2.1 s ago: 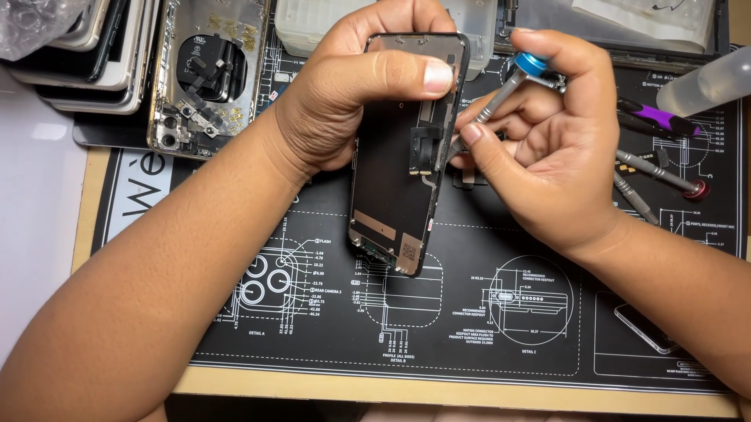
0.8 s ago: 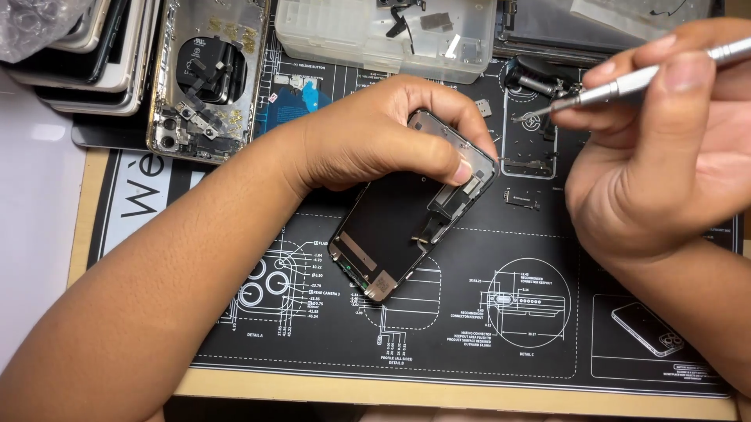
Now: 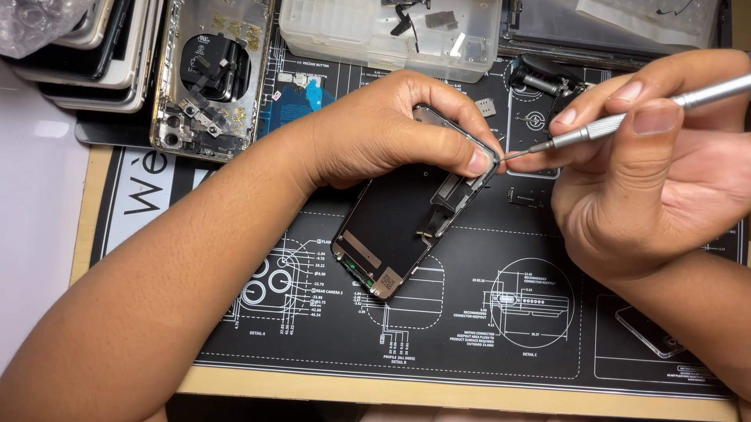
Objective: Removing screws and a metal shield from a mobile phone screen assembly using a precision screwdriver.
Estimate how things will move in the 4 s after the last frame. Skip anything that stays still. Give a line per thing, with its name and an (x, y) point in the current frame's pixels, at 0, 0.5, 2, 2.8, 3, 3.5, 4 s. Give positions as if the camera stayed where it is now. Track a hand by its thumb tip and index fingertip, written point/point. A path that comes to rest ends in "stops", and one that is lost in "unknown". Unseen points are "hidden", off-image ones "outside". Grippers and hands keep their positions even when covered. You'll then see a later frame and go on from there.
phone screen assembly: (412, 205) (412, 206) (409, 204) (407, 202) (409, 201) (407, 201) (421, 221)
blue-capped screwdriver: (643, 118) (641, 114) (642, 114) (640, 110) (643, 108) (640, 101) (618, 153)
right hand: (661, 90)/(624, 105) (665, 87)/(626, 102) (639, 109)/(610, 115) (642, 102)/(694, 70) (654, 111)/(745, 64) (638, 91)/(740, 59) (604, 178)/(630, 172)

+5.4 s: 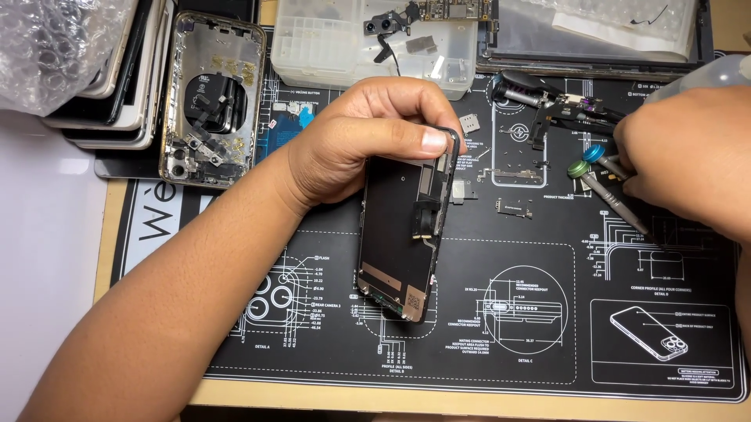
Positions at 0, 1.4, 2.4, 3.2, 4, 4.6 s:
phone screen assembly: (405, 223) (478, 294) (483, 337) stops
left hand: (438, 146)/(450, 146) (371, 15)/(378, 9) (359, 26)/(366, 4) (360, 30)/(365, 8) (309, 24)/(344, 10) (359, 28)/(367, 22)
right hand: (635, 188)/(652, 177) (467, 250)/(454, 256) (449, 292)/(484, 293) stops

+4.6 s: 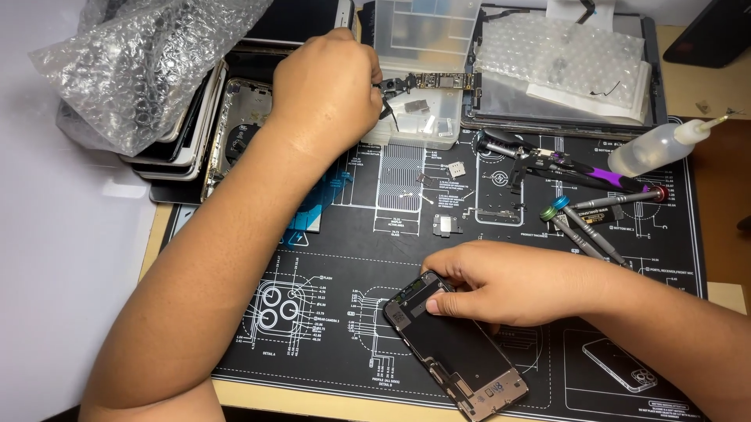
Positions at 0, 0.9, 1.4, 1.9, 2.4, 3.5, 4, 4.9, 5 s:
phone screen assembly: (455, 346) (455, 347) (456, 347) (456, 347) (447, 331) (420, 288) (419, 291) (406, 299) (406, 299)
small black flex cable assembly: (394, 93) (394, 93) (398, 86) (402, 80) (419, 101) (428, 217) (423, 224) (412, 237) (411, 237)
black camera module: (386, 88) (355, 84) hidden hidden hidden (335, 84) stops
left hand: (367, 91)/(374, 86) (317, 80)/(339, 67) (368, 87)/(384, 79) (373, 79)/(375, 63) (388, 102)/(406, 93) (408, 218)/(407, 204) (396, 220)/(414, 213) (409, 247)/(408, 235) (407, 247)/(409, 236)
right hand: (428, 307)/(457, 308) (428, 308)/(457, 308) (429, 308)/(457, 308) (428, 307)/(458, 307) (430, 287)/(442, 294) (432, 247)/(426, 244) (431, 238)/(403, 234) (428, 251)/(417, 269) (428, 249)/(414, 268)

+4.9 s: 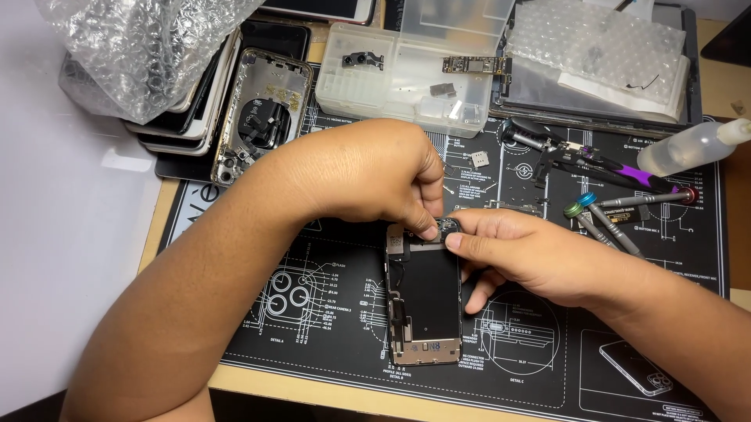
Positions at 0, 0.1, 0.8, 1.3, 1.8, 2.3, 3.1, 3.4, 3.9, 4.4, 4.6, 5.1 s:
phone screen assembly: (424, 293) (424, 293) (424, 305) (404, 308) stops
red-capped screwdriver: (644, 199) (644, 199) (644, 199) (638, 201) (617, 201) (615, 200) hidden hidden hidden (635, 160) (662, 152) (577, 215)
small black flex cable assembly: (441, 229) (441, 229) (443, 241) (403, 239) (404, 238) (405, 237) hidden hidden hidden hidden hidden hidden
left hand: (430, 239)/(430, 226) (429, 239)/(431, 227) (430, 253)/(430, 247) (389, 253)/(386, 240) (388, 250)/(386, 238) (389, 251)/(384, 239) (391, 252)/(387, 238) stops
right hand: (447, 244)/(433, 262) (448, 241)/(431, 260) (448, 252)/(455, 278) (645, 211)/(647, 196) (653, 201)/(643, 209) (640, 200)/(645, 209) (626, 205)/(618, 206) (630, 197)/(631, 212) (661, 198)/(656, 210) (635, 178)/(655, 171) (649, 155)/(675, 163) (491, 311)/(514, 310)

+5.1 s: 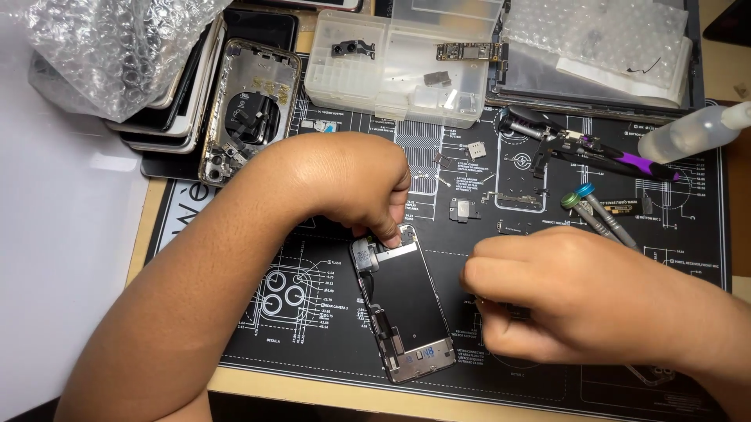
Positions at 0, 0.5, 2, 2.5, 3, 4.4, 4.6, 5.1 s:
red-capped screwdriver: (573, 210) (479, 282) (486, 76) (458, 78) (479, 70) (455, 151) stops
right hand: (491, 309)/(514, 307) (473, 298)/(464, 287) (498, 73)/(483, 63) (463, 83)/(448, 68) (487, 67)/(471, 60) (442, 141)/(460, 88) (443, 140)/(464, 86) (445, 135)/(466, 82)

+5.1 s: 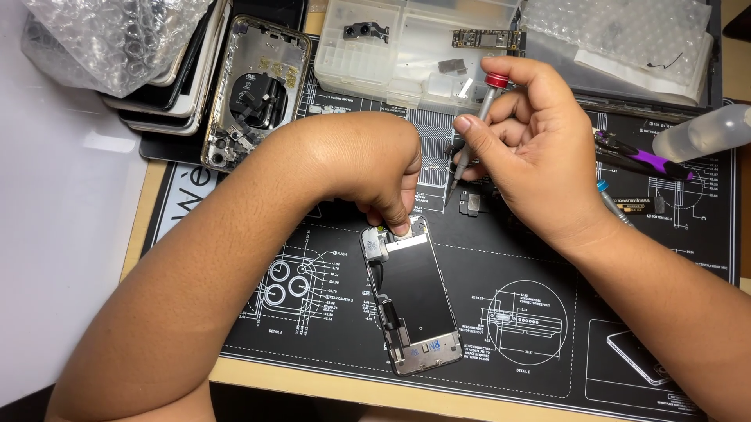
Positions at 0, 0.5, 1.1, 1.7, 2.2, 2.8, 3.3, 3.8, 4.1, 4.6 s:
red-capped screwdriver: (473, 138) (470, 141) (473, 142) (467, 132) (469, 131) (466, 137) (468, 136) (467, 134) (469, 132) (462, 198)
right hand: (461, 123)/(485, 67) (455, 131)/(474, 77) (446, 132)/(483, 77) (460, 121)/(481, 65) (466, 115)/(486, 60) (458, 121)/(478, 74) (462, 117)/(481, 71) (460, 118)/(481, 71) (463, 122)/(488, 69) (436, 209)/(468, 161)

